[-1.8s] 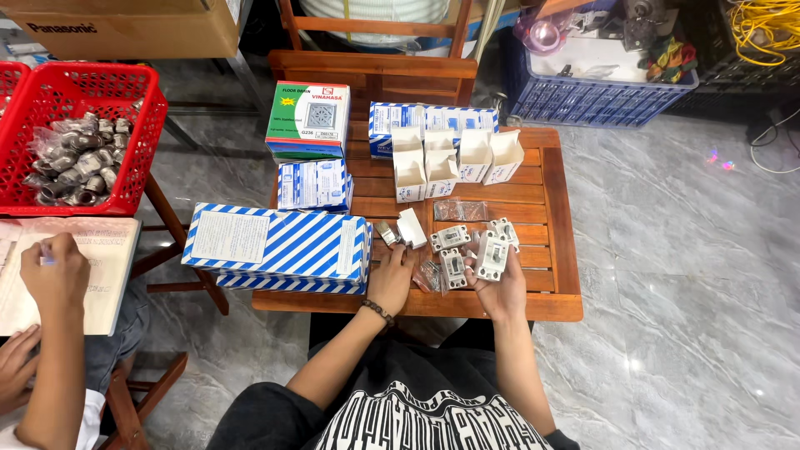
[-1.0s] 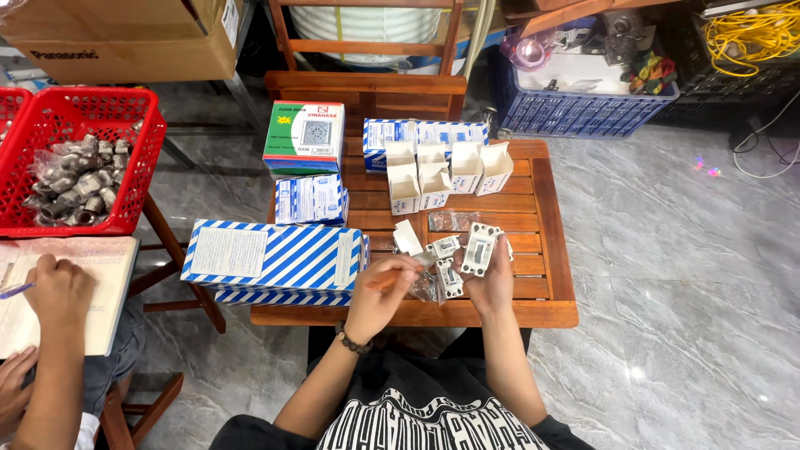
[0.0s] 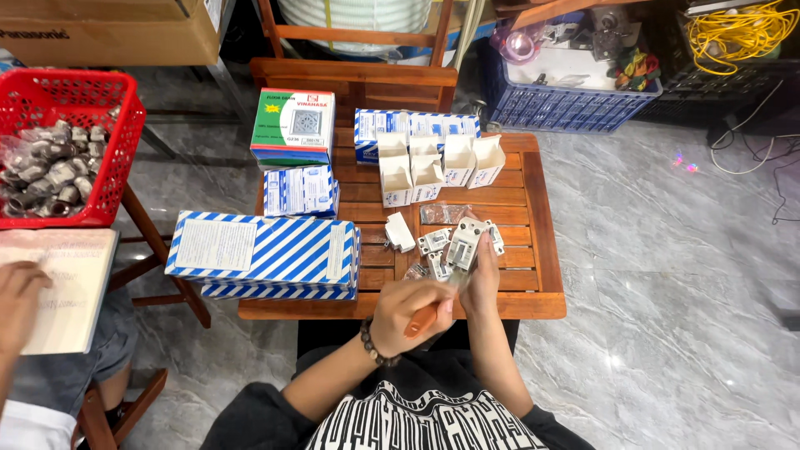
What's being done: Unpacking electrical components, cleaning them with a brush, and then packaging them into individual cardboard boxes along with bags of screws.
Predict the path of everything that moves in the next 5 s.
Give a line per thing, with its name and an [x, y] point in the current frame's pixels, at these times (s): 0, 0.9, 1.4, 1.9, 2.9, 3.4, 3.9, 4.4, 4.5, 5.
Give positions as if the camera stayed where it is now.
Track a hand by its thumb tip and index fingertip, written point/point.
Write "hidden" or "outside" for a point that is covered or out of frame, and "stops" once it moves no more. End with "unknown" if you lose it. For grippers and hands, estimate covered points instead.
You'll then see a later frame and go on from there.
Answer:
orange-handled brush: [435, 306] [415, 262] [415, 289] [397, 259] [403, 291] [412, 281] [403, 305] [413, 321] [412, 297] [412, 314]
left hand: [451, 298]/[453, 302] [426, 256]/[436, 266] [424, 281]/[432, 291] [401, 254]/[411, 260] [423, 280]/[432, 281] [429, 280]/[433, 277] [425, 306]/[420, 324] [432, 313]/[436, 322] [430, 286]/[441, 277] [435, 308]/[432, 314]
right hand: [488, 229]/[475, 217] [486, 243]/[470, 223] [485, 231]/[457, 229] [498, 231]/[466, 231] [479, 236]/[447, 232] [474, 237]/[448, 233] [469, 239]/[452, 235] [474, 239]/[446, 235] [472, 238]/[447, 232] [483, 245]/[451, 237]

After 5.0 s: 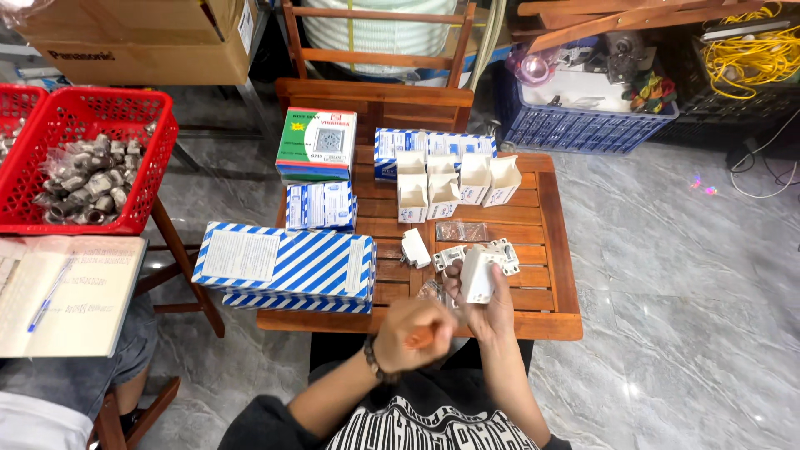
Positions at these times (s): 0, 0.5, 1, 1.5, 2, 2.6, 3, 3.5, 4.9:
white circuit breaker: [478, 276] [481, 275] [484, 275] [482, 297] [484, 286] [487, 286] [505, 279] [494, 279] [463, 295]
orange-handled brush: [429, 333] [426, 326] [409, 329] [408, 282] [396, 310] [412, 334] [398, 317] [398, 302] [390, 301]
left hand: [451, 327]/[448, 333] [446, 321]/[441, 333] [422, 313]/[427, 330] [418, 263]/[429, 272] [417, 289]/[424, 303] [426, 320]/[432, 328] [409, 302]/[416, 304] [407, 306]/[407, 304] [474, 331]/[465, 257]
right hand: [498, 266]/[466, 257] [509, 266]/[462, 252] [495, 272]/[463, 261] [494, 303]/[466, 273] [516, 281]/[467, 285] [518, 276]/[470, 282] [534, 277]/[489, 266] [517, 272]/[483, 267] [463, 312]/[467, 274]

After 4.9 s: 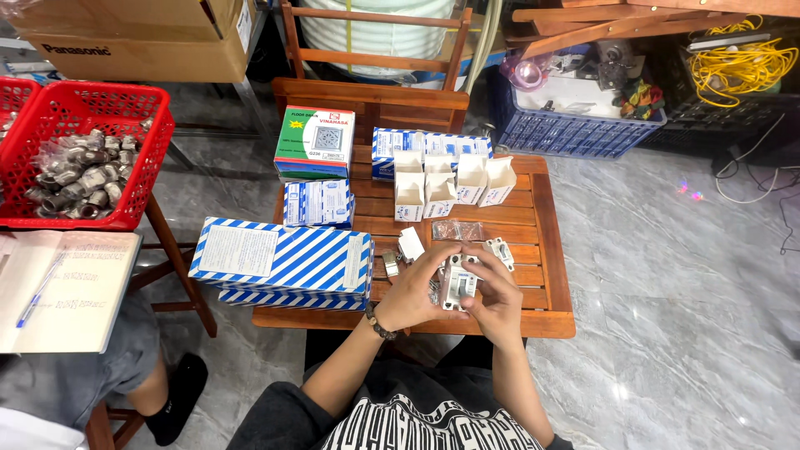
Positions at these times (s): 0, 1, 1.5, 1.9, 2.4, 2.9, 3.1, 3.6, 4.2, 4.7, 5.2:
white circuit breaker: [460, 283] [456, 281] [459, 289] [427, 286] [356, 281] [364, 273] [373, 243] [428, 238] [431, 258] [436, 259] [448, 264]
small white cardboard box: [409, 198] [409, 198] [409, 198] [409, 198] [409, 198] [413, 203] [423, 217] [444, 258] [459, 260] [462, 264] [469, 264]
left hand: [470, 318]/[463, 245] [465, 315]/[457, 247] [465, 322]/[459, 256] [450, 315]/[419, 258] [388, 301]/[339, 251] [394, 297]/[348, 247] [375, 281]/[348, 207] [420, 252]/[406, 215] [433, 280]/[435, 255] [433, 278]/[439, 253] [441, 282]/[451, 265]
right hand: [460, 299]/[464, 262] [442, 301]/[448, 289] [468, 291]/[493, 249] [481, 303]/[488, 226] [414, 219]/[411, 192] [411, 226]/[412, 215] [422, 240]/[420, 232] [423, 273]/[430, 263] [433, 278]/[459, 274] [440, 287]/[471, 275] [451, 289]/[487, 281]

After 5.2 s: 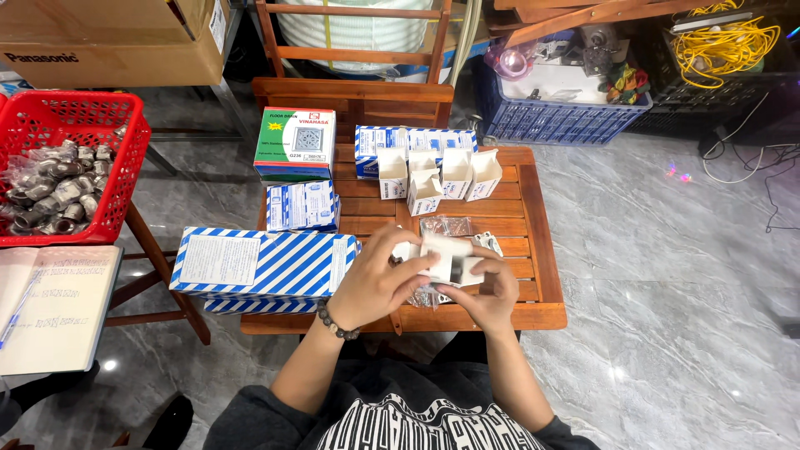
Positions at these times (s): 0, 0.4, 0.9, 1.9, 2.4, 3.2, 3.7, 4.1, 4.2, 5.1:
white circuit breaker: [435, 260] [449, 256] [517, 199] [516, 203] [499, 217] hidden hidden hidden hidden hidden
small white cardboard box: [451, 261] [464, 252] [515, 201] [512, 202] [493, 220] [432, 255] [434, 256] [438, 258] [438, 258] [448, 282]
small clear bag of screws: [422, 296] [422, 296] [422, 296] [422, 296] [415, 262] [437, 264] [446, 263] [442, 268] hidden hidden
left hand: [428, 279]/[438, 261] [436, 269]/[447, 252] [413, 286]/[416, 265] [412, 283]/[415, 267] [411, 269]/[405, 269] [430, 260]/[437, 254] [426, 277]/[452, 264] [440, 263]/[443, 259] [431, 270]/[443, 258] [428, 271]/[446, 251]
right hand: [439, 285]/[475, 275] [449, 271]/[481, 252] [506, 208]/[544, 185] [501, 219]/[522, 206] [482, 240]/[498, 223] [431, 277]/[444, 250] [435, 280]/[446, 254] [431, 286]/[443, 257] [429, 285]/[445, 251] [446, 289]/[461, 264]

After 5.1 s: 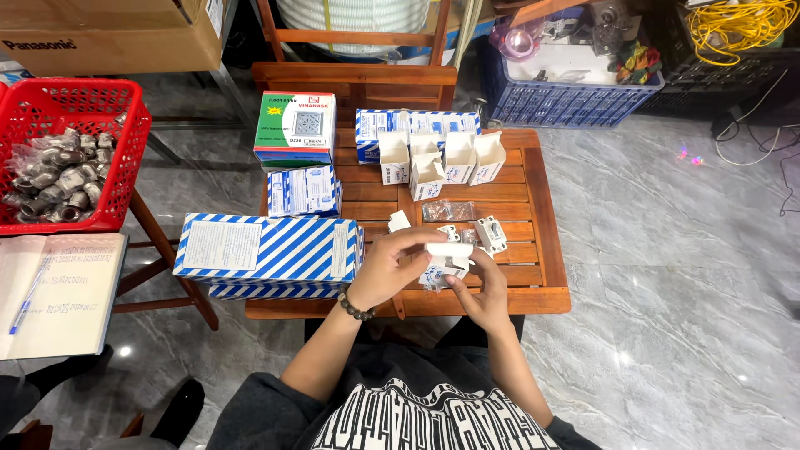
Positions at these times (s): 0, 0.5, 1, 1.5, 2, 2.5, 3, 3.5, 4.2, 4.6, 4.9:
small white cardboard box: [446, 265] [446, 269] [447, 276] [457, 276] [454, 279] [458, 279] [459, 281] [465, 283] stops
left hand: [428, 256]/[446, 235] [434, 260]/[448, 252] [438, 268]/[450, 260] [445, 263]/[456, 252] [440, 265]/[448, 251] [443, 269]/[450, 253] [445, 269]/[451, 257] [456, 290]/[463, 273] [449, 280]/[457, 250] [441, 283]/[450, 252] [450, 281]/[454, 251]
right hand: [447, 275]/[462, 249] [451, 282]/[482, 243] [456, 283]/[477, 248] [475, 281]/[480, 251] [456, 281]/[461, 264] [428, 291]/[470, 266] [433, 293]/[466, 251] [438, 292]/[461, 268] [432, 304]/[462, 257] [434, 309]/[462, 262] [434, 310]/[462, 264]

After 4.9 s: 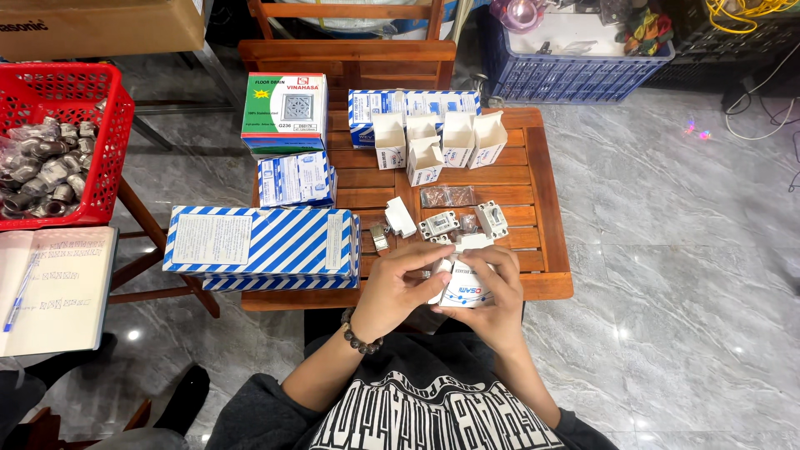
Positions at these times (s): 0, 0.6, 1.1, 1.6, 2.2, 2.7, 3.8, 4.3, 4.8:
orange-handled brush: [380, 241] [380, 241] [380, 241] [384, 258] [368, 283] [443, 305] [382, 270] [407, 288] [413, 277]
small white cardboard box: [460, 281] [454, 275] [465, 261] [478, 236] [471, 225] [460, 225] [461, 231] [471, 240] [471, 238]
left hand: [448, 276]/[452, 244] [447, 263]/[443, 210] [438, 243]/[450, 224] [396, 281]/[402, 273] [398, 277]/[399, 270] [464, 285]/[457, 284] [392, 249]/[408, 250] [433, 252]/[440, 252] [439, 257]/[442, 249]
right hand: [432, 304]/[461, 257] [425, 303]/[459, 249] [475, 238]/[434, 249] [507, 218]/[461, 215] [505, 207]/[459, 203] [496, 217]/[457, 216] [481, 223]/[457, 214] [489, 230]/[453, 216] [502, 221]/[452, 213]

